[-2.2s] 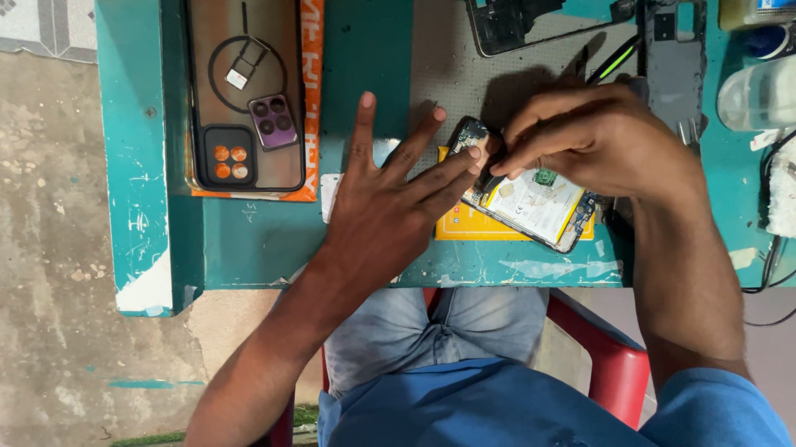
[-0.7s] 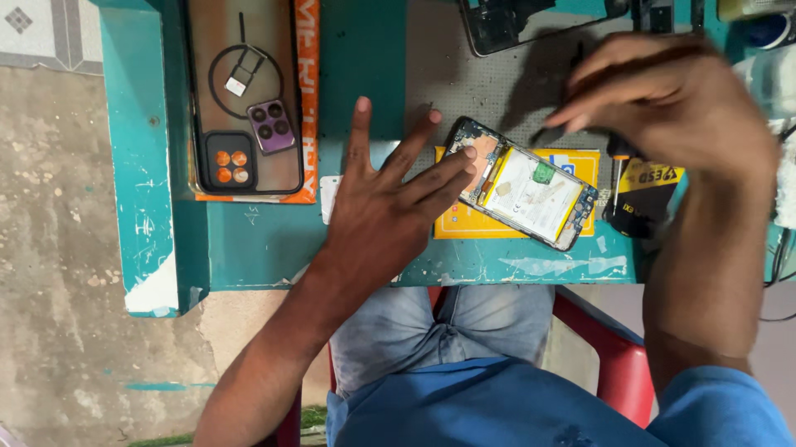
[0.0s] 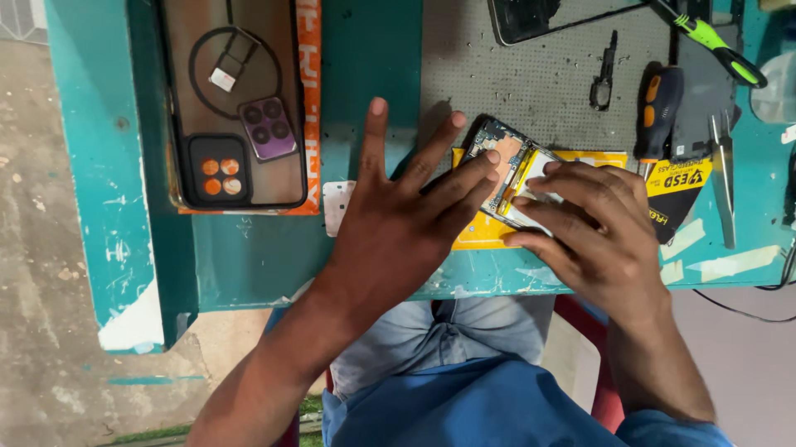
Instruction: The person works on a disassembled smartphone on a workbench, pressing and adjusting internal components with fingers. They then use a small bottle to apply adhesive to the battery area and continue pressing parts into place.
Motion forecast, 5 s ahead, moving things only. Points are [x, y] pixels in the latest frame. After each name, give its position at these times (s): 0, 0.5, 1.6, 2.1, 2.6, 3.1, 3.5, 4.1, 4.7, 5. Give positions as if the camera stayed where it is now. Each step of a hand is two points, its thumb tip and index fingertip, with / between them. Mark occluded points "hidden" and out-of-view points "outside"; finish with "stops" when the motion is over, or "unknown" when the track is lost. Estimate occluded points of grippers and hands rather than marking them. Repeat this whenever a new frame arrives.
opened smartphone with exposed battery: [537, 184] [537, 184] [537, 184] [537, 184] [537, 184] [537, 184] [537, 184] [537, 184] [537, 184] [542, 166]
left hand: [459, 210]/[489, 177] [463, 204]/[491, 166] [469, 198]/[477, 167] [465, 200]/[475, 164] [464, 204]/[479, 171] [463, 200]/[477, 172] [460, 195]/[479, 163] stops
right hand: [515, 241]/[530, 207] [503, 231]/[515, 188] [486, 214]/[498, 177] [489, 218]/[499, 182] [500, 227]/[514, 194] [502, 231]/[518, 182] [496, 229]/[510, 182] [501, 232]/[511, 183] [500, 229]/[515, 186] [496, 228]/[503, 182]

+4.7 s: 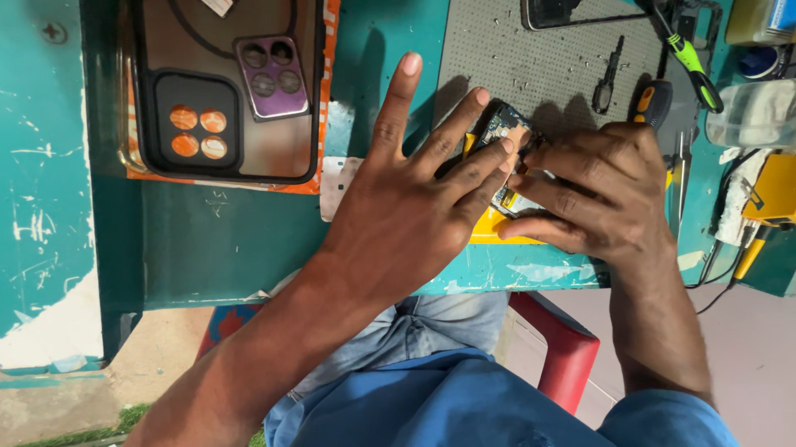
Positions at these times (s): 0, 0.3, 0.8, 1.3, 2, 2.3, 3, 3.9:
right hand: [501, 229]/[523, 185] [498, 227]/[512, 181] [493, 227]/[519, 179] [501, 230]/[528, 182] [498, 226]/[524, 186] [532, 224]/[576, 143] [568, 157]/[562, 133] [572, 179]/[588, 168]

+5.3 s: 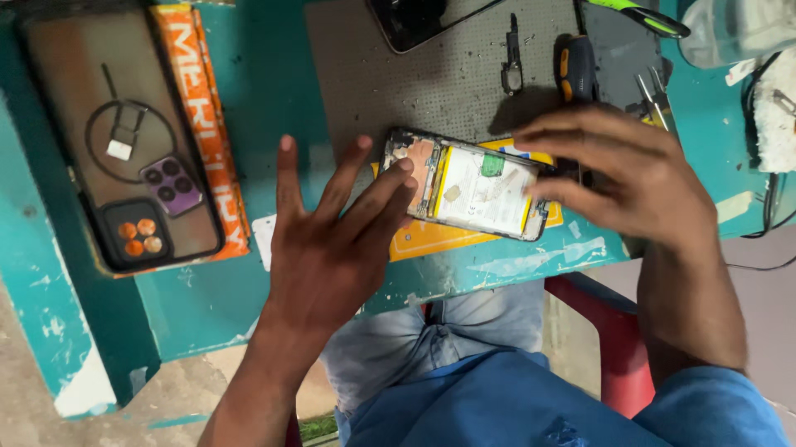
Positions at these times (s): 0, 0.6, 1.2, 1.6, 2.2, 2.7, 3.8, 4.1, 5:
right hand: [533, 200]/[529, 145] [509, 257]/[523, 162] [508, 249]/[522, 167] [522, 262]/[529, 185] [512, 244]/[509, 194] [507, 248]/[522, 198] [455, 236]/[460, 194] [454, 238]/[456, 191] [473, 232]/[468, 180]

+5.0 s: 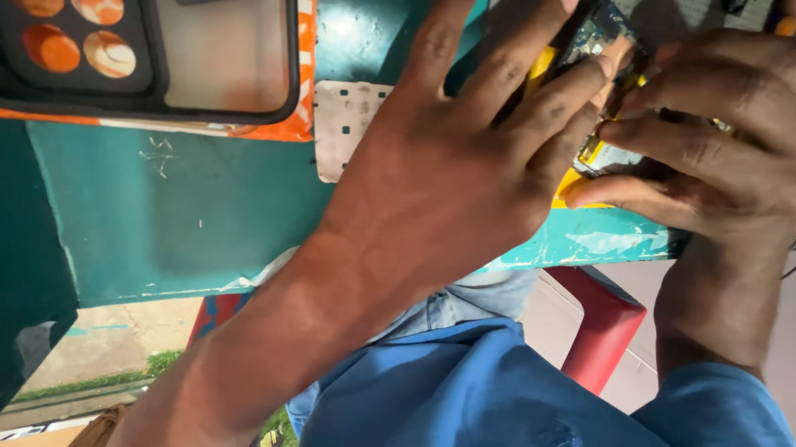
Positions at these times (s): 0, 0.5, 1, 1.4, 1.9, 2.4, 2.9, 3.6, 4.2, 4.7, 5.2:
opened smartphone with exposed battery: [637, 106] [637, 106] [637, 106] [637, 106] [626, 120] [630, 113] [630, 113] [624, 116] [604, 130] stops
left hand: [530, 165]/[567, 98] [532, 157]/[567, 97] [535, 153]/[570, 91] [532, 155]/[569, 88] [534, 150]/[560, 105] [526, 152]/[557, 110] [529, 149]/[559, 105] [534, 159]/[552, 117] [532, 160]/[569, 109] [533, 163]/[568, 116] [527, 163]/[579, 117]
right hand: [579, 201]/[613, 131] [577, 195]/[612, 127] [568, 197]/[604, 131] [562, 203]/[593, 125] [563, 181]/[597, 126] [568, 195]/[602, 132] [585, 136]/[607, 119] [576, 119]/[597, 107] [640, 102]/[657, 102] [716, 174]/[742, 164] [623, 264]/[701, 183]

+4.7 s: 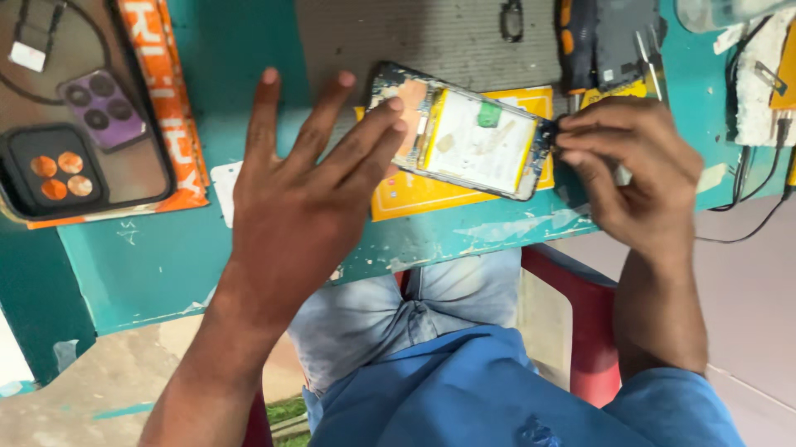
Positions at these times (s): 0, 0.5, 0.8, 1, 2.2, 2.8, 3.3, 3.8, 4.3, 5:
left hand: [385, 167]/[390, 129] [385, 169]/[403, 128] [389, 171]/[404, 129] [384, 171]/[405, 128] [366, 176]/[395, 124] [371, 172]/[391, 124] [369, 175]/[393, 126] stops
right hand: [564, 147]/[571, 135] [515, 238]/[548, 157] [496, 228]/[516, 156] [476, 224]/[485, 148] [432, 204]/[432, 142] [427, 206]/[426, 138] [443, 186]/[443, 91] [452, 115]/[439, 79] [502, 142]/[502, 114] [503, 145]/[506, 117]

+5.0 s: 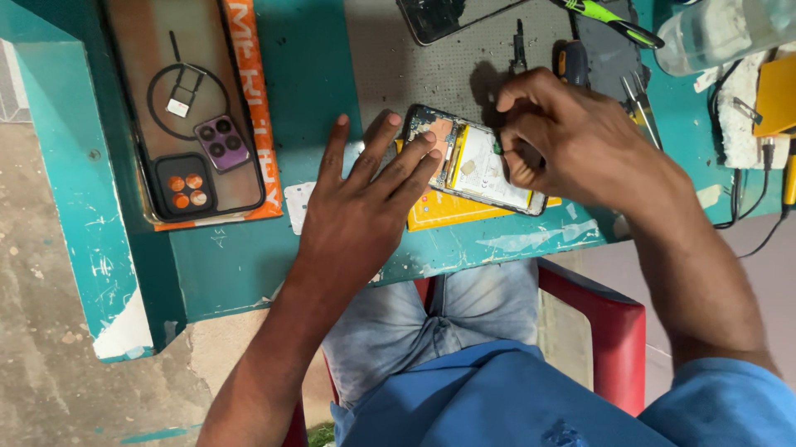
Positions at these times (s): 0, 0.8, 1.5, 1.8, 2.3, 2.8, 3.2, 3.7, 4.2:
left hand: [403, 191]/[429, 154] [457, 207]/[462, 162] [478, 206]/[475, 162] [472, 203]/[474, 159] [470, 199]/[472, 158] [478, 205]/[479, 162] [480, 209]/[484, 165] [491, 214]/[475, 127] [486, 214]/[475, 126]
right hand: [515, 163]/[515, 141] [529, 183]/[531, 142] [513, 162]/[516, 139] [510, 158]/[509, 136] [502, 148]/[505, 130] [505, 142]/[518, 133] [515, 165]/[516, 133] [511, 143]/[518, 138] [519, 141]/[522, 140]

